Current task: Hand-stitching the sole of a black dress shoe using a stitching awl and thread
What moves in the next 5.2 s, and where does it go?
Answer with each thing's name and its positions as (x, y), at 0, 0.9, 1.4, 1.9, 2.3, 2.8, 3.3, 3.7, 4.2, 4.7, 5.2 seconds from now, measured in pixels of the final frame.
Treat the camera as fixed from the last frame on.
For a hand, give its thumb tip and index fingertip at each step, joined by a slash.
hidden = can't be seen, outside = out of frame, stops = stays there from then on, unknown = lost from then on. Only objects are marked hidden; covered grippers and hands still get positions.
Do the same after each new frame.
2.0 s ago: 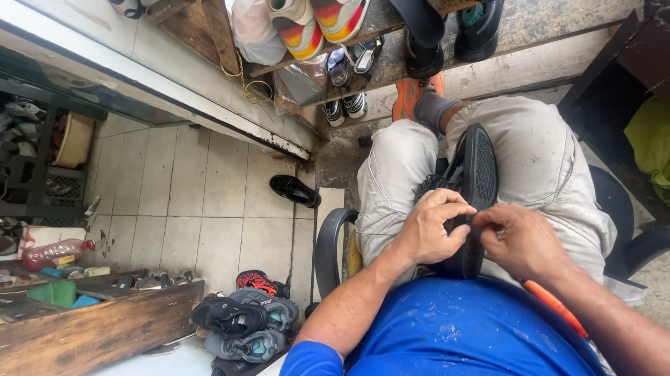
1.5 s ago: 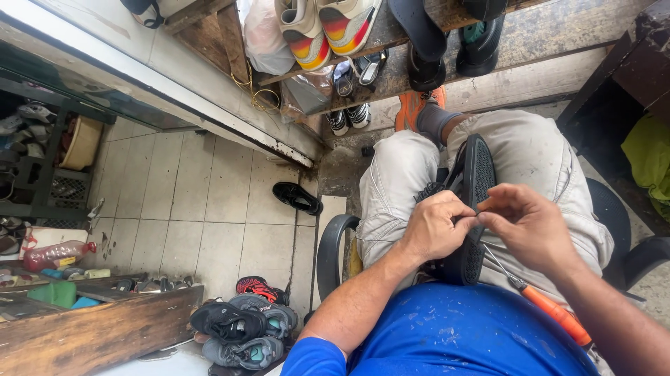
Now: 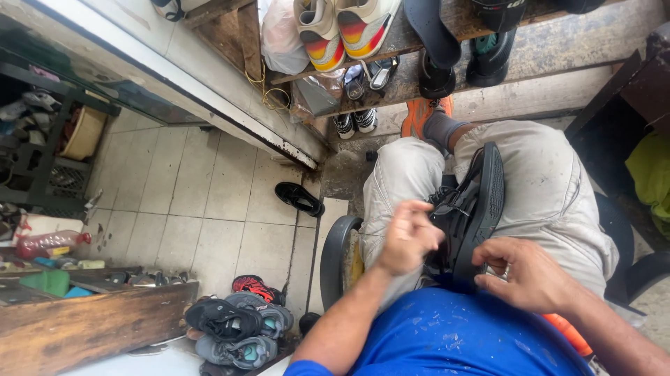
black dress shoe: (471, 214) (466, 209) (465, 204) (470, 208) (470, 208) (469, 205) (459, 206) (484, 206) (485, 205) (499, 213) (501, 214)
orange-handled stitching awl: (563, 329) (525, 304) (542, 303) (542, 303) (542, 303) (542, 303) (541, 301) (540, 300) (540, 298) (559, 326) (545, 293)
thin dark stitching thread: hidden (376, 235) (385, 236) (542, 235) (501, 221) (447, 204) (442, 211) (471, 211) (562, 259) stops
left hand: (442, 237)/(433, 210) (477, 255)/(466, 219) (481, 273)/(454, 224) (392, 236)/(378, 216) (341, 225)/(327, 201) (406, 238)/(404, 255) (341, 238)/(337, 264) (410, 237)/(389, 212) (454, 237)/(447, 193) (462, 239)/(460, 196) (463, 242)/(460, 197)
right hand: (480, 279)/(480, 267) (532, 342)/(570, 341) (490, 241)/(492, 193) (633, 243)/(630, 236) (532, 236)/(540, 210) (468, 258)/(501, 235) (461, 261)/(484, 229) (478, 270)/(501, 243) (531, 301)/(546, 290) (563, 337)/(554, 314) (549, 311)/(535, 273)

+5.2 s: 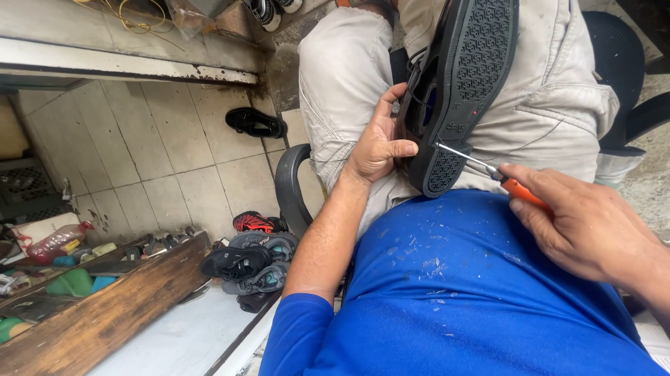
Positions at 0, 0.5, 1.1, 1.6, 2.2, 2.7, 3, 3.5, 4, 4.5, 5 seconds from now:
black dress shoe: (459, 94) (458, 94) (455, 90) (460, 87) (460, 79) (458, 79) (462, 80) (467, 67) (460, 69) (462, 81) (446, 97)
orange-handled stitching awl: (515, 189) (510, 185) (474, 164) (455, 153) (517, 180) (466, 160) (460, 156) (451, 149) (478, 162) hidden hidden
left hand: (416, 149)/(406, 85) (416, 151)/(406, 86) (422, 150)/(411, 88) (424, 145)/(416, 87) (430, 150)/(412, 85) (427, 145)/(417, 88) (429, 143)/(418, 86) (433, 141)/(420, 84) (427, 147)/(409, 81) (437, 160)/(399, 88) (449, 184)/(408, 86)
right hand: (519, 210)/(503, 165) (513, 206)/(495, 165) (517, 211)/(489, 165) (491, 202)/(475, 158) (533, 189)/(515, 167) (498, 185)/(478, 163) (492, 176)/(476, 161) (484, 169)/(474, 149) (458, 173)/(465, 121) (485, 148)/(476, 136) (494, 159)/(467, 137)

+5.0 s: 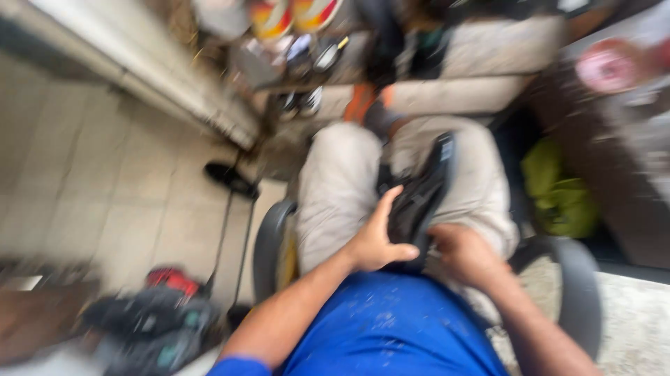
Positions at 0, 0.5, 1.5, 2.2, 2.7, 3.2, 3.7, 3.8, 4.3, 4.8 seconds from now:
black dress shoe: (421, 201) (412, 206) (412, 205) (411, 206) (408, 206) (409, 205) (410, 204) stops
left hand: (420, 252)/(402, 183) (315, 223)/(314, 219) (261, 202)/(246, 185) (351, 228)/(352, 233) (248, 204)/(253, 205) (297, 217)/(300, 207) (375, 237)/(374, 236) (375, 234)/(377, 232) (332, 222)/(333, 220) (311, 199)/(318, 199)
right hand: (443, 255)/(425, 236) (437, 236)/(425, 233) (438, 238)/(430, 244) (438, 241)/(435, 250) (435, 239)/(431, 247) (437, 238)/(434, 246) (437, 241)/(428, 239) (439, 242)/(430, 242) stops

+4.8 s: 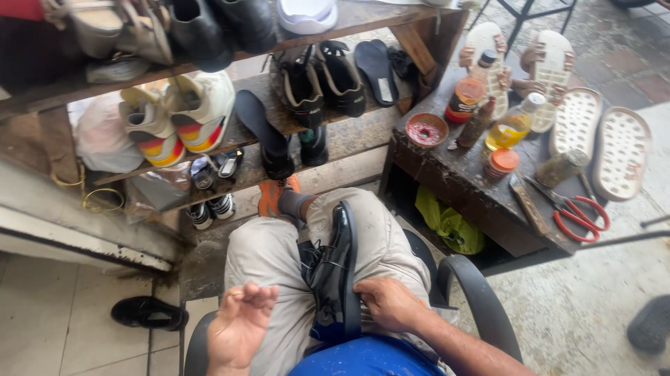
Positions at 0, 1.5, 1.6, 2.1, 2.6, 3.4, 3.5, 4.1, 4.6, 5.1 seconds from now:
black dress shoe: (335, 272) (324, 275) (318, 281) (321, 284) (323, 287) (312, 274) stops
thin dark stitching thread: hidden hidden hidden hidden (247, 332) (301, 309) (307, 307) (344, 291) (344, 287) (330, 283)
left hand: (233, 299)/(240, 296) (336, 313)/(323, 299) (334, 318)/(317, 303) (336, 324)/(317, 304) (338, 324)/(294, 296) (328, 327)/(291, 281) stops
right hand: (367, 297)/(363, 302) (354, 289)/(343, 290) (348, 299)/(343, 301) (335, 315)/(351, 312) (336, 313)/(369, 308) (369, 335)/(369, 324) (372, 330)/(374, 319) (361, 284)/(358, 283) (365, 283)/(361, 278) (344, 278)/(346, 269)

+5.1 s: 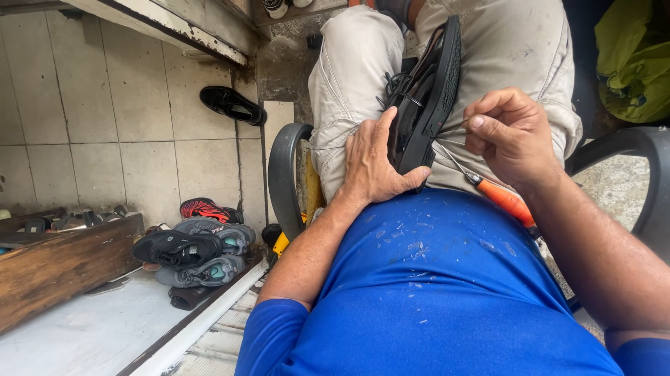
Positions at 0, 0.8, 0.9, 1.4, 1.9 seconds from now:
orange-handled stitching awl: (494, 193) (494, 193) (494, 193) (489, 191) (503, 206)
thin dark stitching thread: (452, 127) (462, 151) (462, 141) hidden hidden
left hand: (427, 172)/(390, 108) (425, 169)/(393, 107) (426, 170)/(394, 107) (422, 172)/(394, 109) (406, 159)/(377, 107)
right hand: (472, 123)/(482, 112) (550, 136)/(513, 128) (513, 149)/(501, 142) (485, 229)/(496, 219) (438, 156)/(448, 124)

